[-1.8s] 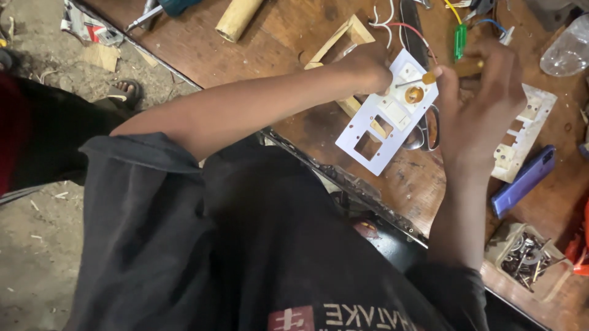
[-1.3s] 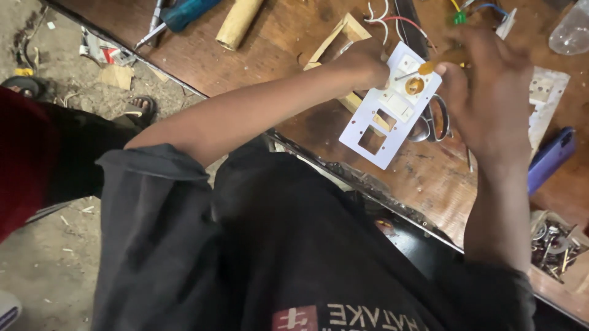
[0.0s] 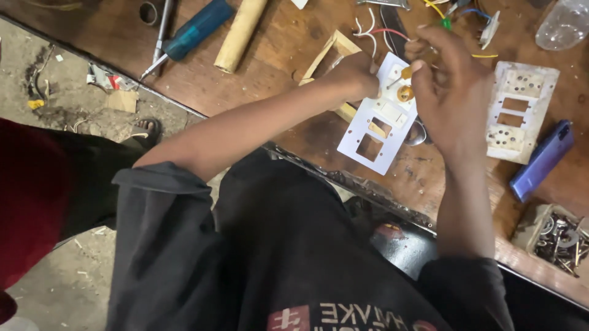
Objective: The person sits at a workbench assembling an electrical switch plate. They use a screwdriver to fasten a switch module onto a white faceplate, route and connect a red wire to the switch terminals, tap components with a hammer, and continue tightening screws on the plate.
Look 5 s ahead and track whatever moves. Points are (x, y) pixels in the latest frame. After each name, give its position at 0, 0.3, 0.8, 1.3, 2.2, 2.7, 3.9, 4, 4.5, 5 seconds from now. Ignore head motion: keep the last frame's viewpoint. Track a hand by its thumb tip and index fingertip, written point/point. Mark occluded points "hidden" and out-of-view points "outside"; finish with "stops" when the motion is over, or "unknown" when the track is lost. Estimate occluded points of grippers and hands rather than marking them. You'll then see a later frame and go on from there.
white switch faceplate with brass holder and red wire: (380, 114) (382, 114) (382, 114) (376, 116) (392, 133) (403, 136) (408, 120) (414, 122) (434, 124) (436, 124)
amber-handled screwdriver: (410, 71) (419, 66) (423, 69) (415, 72) (416, 91) hidden (443, 135) (451, 131) (465, 143) (468, 144)
rectangular wooden frame: (338, 69) (338, 69) (338, 69) (338, 69) (338, 69) (338, 69) (338, 69) (338, 69) (381, 108) (367, 113)
small white switch module: hidden hidden hidden hidden (335, 91) (335, 91) (335, 91) (335, 91) (359, 106) (361, 77)
left hand: (379, 92)/(378, 80) (375, 94)/(375, 83) (373, 94)/(374, 86) (369, 95)/(369, 82) (408, 82)/(409, 95) (388, 104)/(397, 109) (388, 105)/(394, 103) (393, 106)/(399, 100) (347, 104)/(354, 91) unknown
right hand: (419, 66)/(422, 28) (423, 60)/(451, 13) (437, 77)/(443, 32) (418, 64)/(435, 41) (407, 74)/(407, 44) (422, 93)/(441, 75) (427, 133)/(441, 113) (427, 129)/(436, 110) (451, 132)/(450, 123) (454, 134)/(456, 121)

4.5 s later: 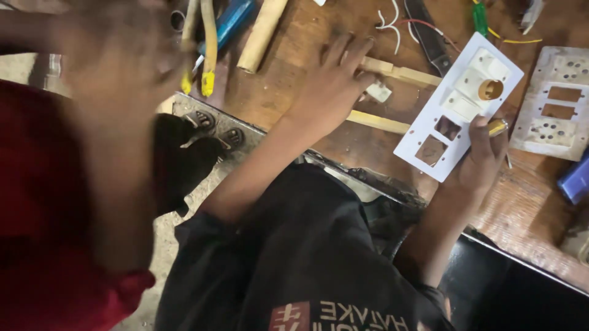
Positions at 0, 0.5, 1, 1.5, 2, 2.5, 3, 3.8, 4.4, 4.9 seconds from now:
white switch faceplate with brass holder and red wire: (458, 108) (459, 108) (437, 108) (414, 113) (407, 111) (410, 109) (418, 109) (426, 106) (433, 107) (427, 102)
amber-handled screwdriver: (495, 129) (498, 130) (478, 122) (469, 121) (480, 115) (439, 76) (463, 77) (451, 67) (451, 71) (428, 53)
rectangular wooden frame: (391, 96) (379, 99) stops
small white switch module: (376, 91) (377, 60) (377, 22) stops
right hand: (477, 117)/(478, 106) (480, 119)/(484, 104) (453, 117)/(459, 102) (446, 116)/(469, 100) (479, 109)/(502, 96) (451, 74)/(460, 60) (465, 76)/(481, 64) (457, 65)/(493, 49) (450, 81)/(471, 59) (429, 63)/(444, 36)

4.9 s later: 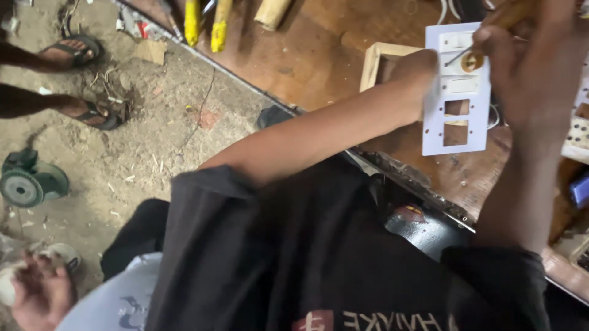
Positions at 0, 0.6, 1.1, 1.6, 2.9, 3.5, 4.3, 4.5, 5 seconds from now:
white switch faceplate with brass holder and red wire: (457, 89) (472, 82) (467, 83) (469, 83) (466, 84) (468, 88) (467, 80) stops
amber-handled screwdriver: (495, 26) (514, 31) (506, 33) (504, 34) (467, 48) (505, 38) (503, 26) (499, 27) (489, 30)
right hand: (492, 38)/(523, 6) (495, 48)/(542, 14) (503, 50)/(533, 19) (501, 47)/(527, 27) (474, 53)/(478, 42) (491, 40)/outside (508, 38)/(536, 8) (505, 35)/(531, 9) (482, 29)/outside

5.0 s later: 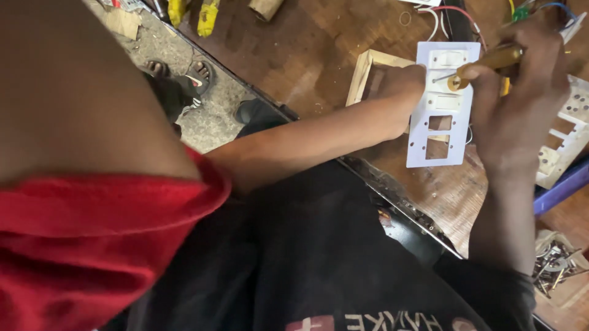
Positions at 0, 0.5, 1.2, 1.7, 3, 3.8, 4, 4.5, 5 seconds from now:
white switch faceplate with brass holder and red wire: (443, 105) (444, 104) (440, 103) (433, 106) (537, 111) (518, 91) (514, 92) (506, 92) (501, 93)
amber-handled screwdriver: (483, 64) (492, 64) (464, 74) (469, 63) (538, 167) (512, 163) (509, 162) (500, 160) (491, 158)
left hand: (425, 73)/(435, 86) (426, 71)/(434, 83) (419, 73)/(430, 87) (418, 75)/(425, 88) (499, 126)/(518, 111) (504, 109)/(506, 99) (500, 100)/(501, 100) (491, 100)/(493, 100) (477, 103)/(485, 98)
right hand: (475, 62)/(515, 36) (493, 68)/(525, 37) (475, 60)/(502, 38) (457, 65)/(490, 31) (514, 140)/(545, 117) (498, 137)/(530, 109) (497, 135)/(528, 110) (490, 135)/(521, 106) (480, 132)/(510, 105)

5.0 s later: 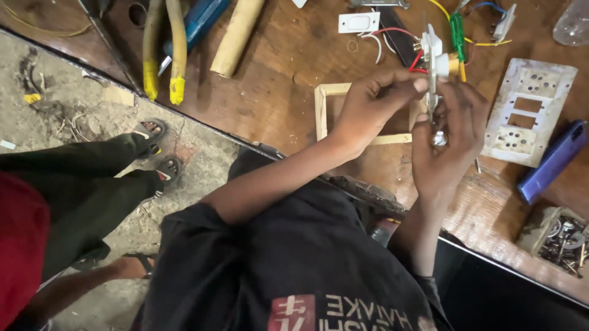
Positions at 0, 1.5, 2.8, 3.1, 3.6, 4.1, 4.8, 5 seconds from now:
white switch faceplate with brass holder and red wire: (433, 75) (418, 101) (419, 104) (418, 103) (408, 103) (402, 106) (393, 119) (388, 119)
amber-handled screwdriver: (440, 137) (459, 133) (482, 125) (471, 132) (461, 125) (454, 117) (458, 129) (439, 127)
left hand: (417, 89)/(426, 82) (428, 113)/(434, 95) (420, 118)/(414, 79) (419, 119)/(413, 86) (413, 118)/(406, 85) (407, 118)/(401, 82) (396, 125)/(398, 104) (392, 127)/(396, 106)
right hand: (424, 115)/(440, 85) (436, 121)/(454, 100) (460, 99)/(474, 93) (447, 101)/(474, 94) (442, 97)/(457, 98) (436, 100)/(446, 99) (443, 112)/(445, 101) (431, 119)/(426, 97)

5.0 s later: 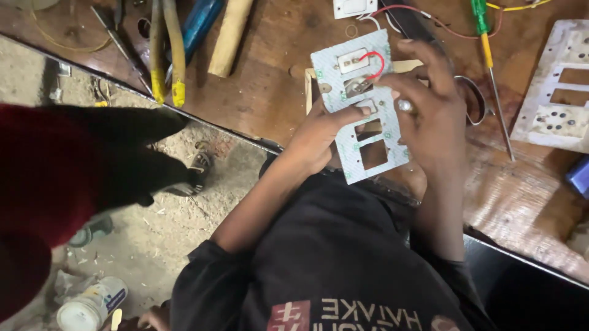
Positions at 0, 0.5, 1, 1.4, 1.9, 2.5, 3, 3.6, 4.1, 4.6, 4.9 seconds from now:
amber-handled screwdriver: (405, 106) (418, 91) (434, 84) (427, 97) (425, 108) (432, 100) (466, 109) (433, 98) (429, 100) (418, 99) (423, 102)
left hand: (364, 113)/(371, 90) (372, 121)/(375, 87) (364, 102)/(362, 76) (369, 120)/(368, 78) (370, 120)/(376, 84) (372, 108)/(374, 69) (350, 79)/(360, 68) (353, 81)/(364, 70) (352, 81)/(366, 71) (352, 79)/(364, 69) (348, 75)/(362, 65)
right hand: (398, 99)/(382, 76) (388, 80)/(398, 70) (404, 78)/(409, 72) (401, 84)/(412, 73) (400, 93)/(415, 79) (411, 89)/(421, 84) (488, 99)/(475, 88) (444, 105)/(460, 88) (449, 98)/(471, 86) (436, 96)/(460, 90) (442, 101)/(468, 96)

